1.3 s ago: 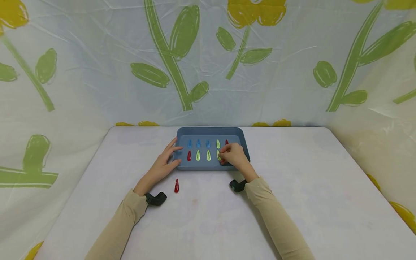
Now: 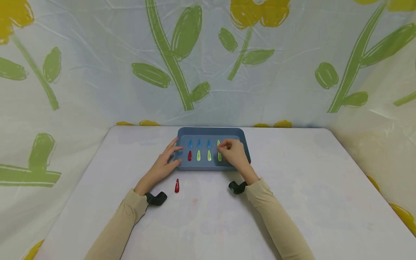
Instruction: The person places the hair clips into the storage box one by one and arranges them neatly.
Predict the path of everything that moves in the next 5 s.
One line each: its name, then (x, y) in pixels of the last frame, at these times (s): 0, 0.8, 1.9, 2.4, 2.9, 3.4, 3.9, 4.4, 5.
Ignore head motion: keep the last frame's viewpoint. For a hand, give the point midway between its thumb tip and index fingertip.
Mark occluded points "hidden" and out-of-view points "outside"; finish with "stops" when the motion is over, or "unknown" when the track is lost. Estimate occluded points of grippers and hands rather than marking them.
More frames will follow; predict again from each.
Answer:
right hand: (218, 149) (192, 164) (177, 189) (178, 189) (178, 188) (178, 187) (177, 189) (176, 191) (176, 184)

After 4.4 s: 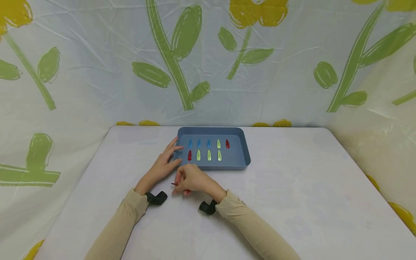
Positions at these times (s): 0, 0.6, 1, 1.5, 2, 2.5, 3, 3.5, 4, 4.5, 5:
red hair clip: (175, 184) (176, 180) (184, 172) (194, 162) (202, 158) (212, 154) (225, 144) (230, 144) (229, 147) (229, 152) (228, 153)
right hand: (176, 190) (176, 183) (183, 176) (193, 166) (201, 161) (211, 157) (224, 145) (231, 141) (230, 148) (229, 153) (229, 155)

